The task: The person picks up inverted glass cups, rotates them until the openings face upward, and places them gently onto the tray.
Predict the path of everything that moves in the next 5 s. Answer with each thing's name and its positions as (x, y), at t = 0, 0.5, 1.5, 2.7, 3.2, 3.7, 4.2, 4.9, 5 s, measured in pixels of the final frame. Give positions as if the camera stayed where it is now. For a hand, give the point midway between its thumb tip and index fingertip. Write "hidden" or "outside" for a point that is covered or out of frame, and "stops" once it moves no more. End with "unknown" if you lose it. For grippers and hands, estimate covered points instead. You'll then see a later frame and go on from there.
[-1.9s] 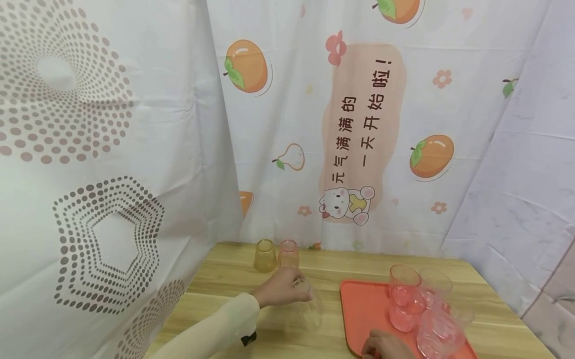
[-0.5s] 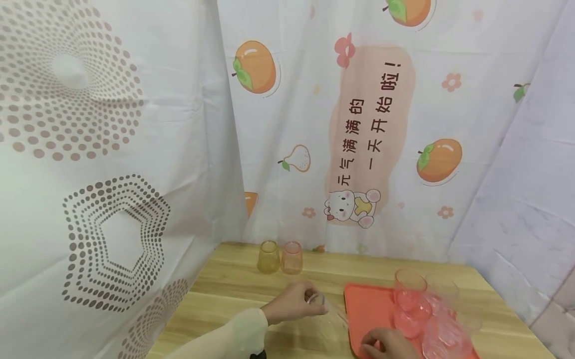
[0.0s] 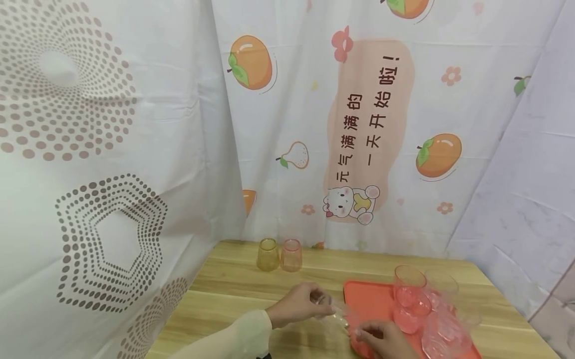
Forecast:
clear glass cup: (337, 316) (342, 318) (345, 313) (357, 292) (361, 286) (365, 282) (373, 281) (378, 283) (378, 284)
left hand: (330, 310) (333, 311) (331, 316) (339, 346) (344, 351) stops
right hand: (355, 337) (358, 326) (360, 322) (368, 298) (369, 295) (372, 293) (376, 291) (381, 291) (381, 291)

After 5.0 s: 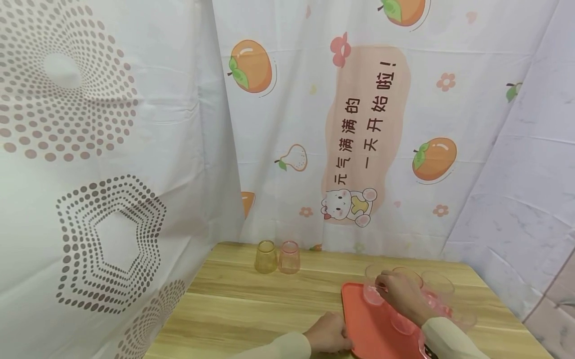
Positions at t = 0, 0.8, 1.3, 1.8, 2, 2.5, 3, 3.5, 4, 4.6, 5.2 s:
left hand: (346, 352) (347, 354) (348, 354) (348, 354) (349, 354) (348, 354) (347, 352) (346, 351) (345, 350) (320, 315) (297, 272)
right hand: (379, 293) (379, 294) (377, 293) (379, 293) (378, 297) (369, 318) (363, 347) outside stops

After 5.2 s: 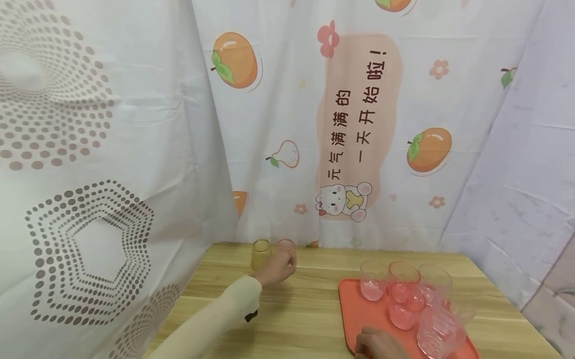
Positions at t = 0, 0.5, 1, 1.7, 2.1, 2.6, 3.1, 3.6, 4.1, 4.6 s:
pink glass cup: (286, 249) (288, 256) (288, 256) (289, 256) (288, 257) (288, 259) (286, 262) (283, 265) (286, 269) (288, 277)
left hand: (291, 271) (288, 252) unknown

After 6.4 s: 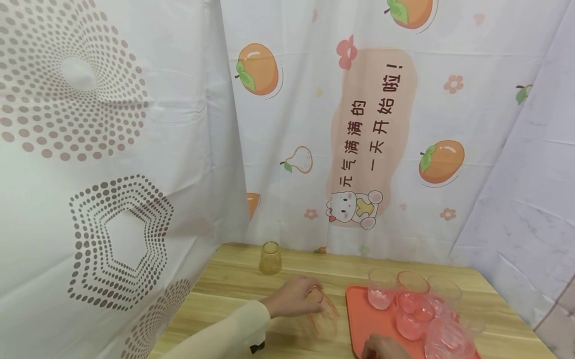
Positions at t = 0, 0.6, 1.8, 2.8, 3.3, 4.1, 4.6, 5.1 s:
pink glass cup: (320, 311) (330, 317) (339, 320) (359, 304) (368, 301) (374, 308) stops
left hand: (322, 302) (332, 310) (331, 309) (339, 345) (346, 348) (351, 353) (354, 354) (355, 355)

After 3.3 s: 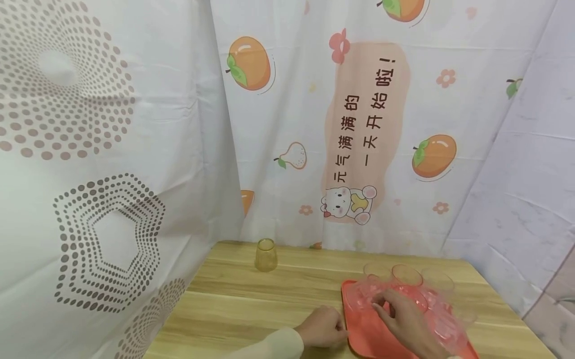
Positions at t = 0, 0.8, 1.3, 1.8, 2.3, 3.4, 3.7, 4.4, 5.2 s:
pink glass cup: (363, 296) (368, 302) (372, 304) stops
left hand: (341, 343) (346, 347) (349, 348) (351, 349) (351, 349) (349, 348) (349, 348) (337, 335) (301, 280)
right hand: (372, 310) (372, 314) (373, 316) (371, 315) (372, 315) (366, 344) outside stops

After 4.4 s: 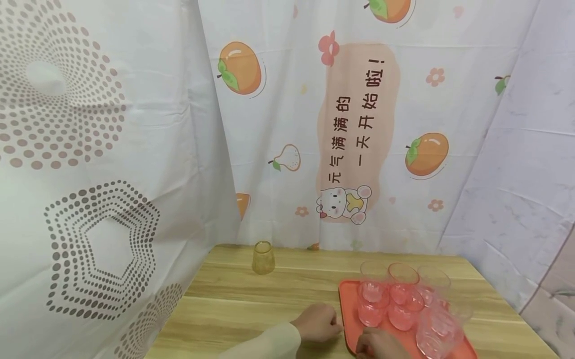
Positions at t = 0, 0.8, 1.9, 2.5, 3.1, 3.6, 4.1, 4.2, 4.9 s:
yellow glass cup: (262, 257) (262, 257) (265, 257) (265, 256) (264, 257) (263, 260) (266, 266) (266, 267) (268, 271)
left hand: (334, 336) (298, 281) (262, 250) (262, 252) (261, 252) (263, 258) (268, 260) (268, 261) (270, 268)

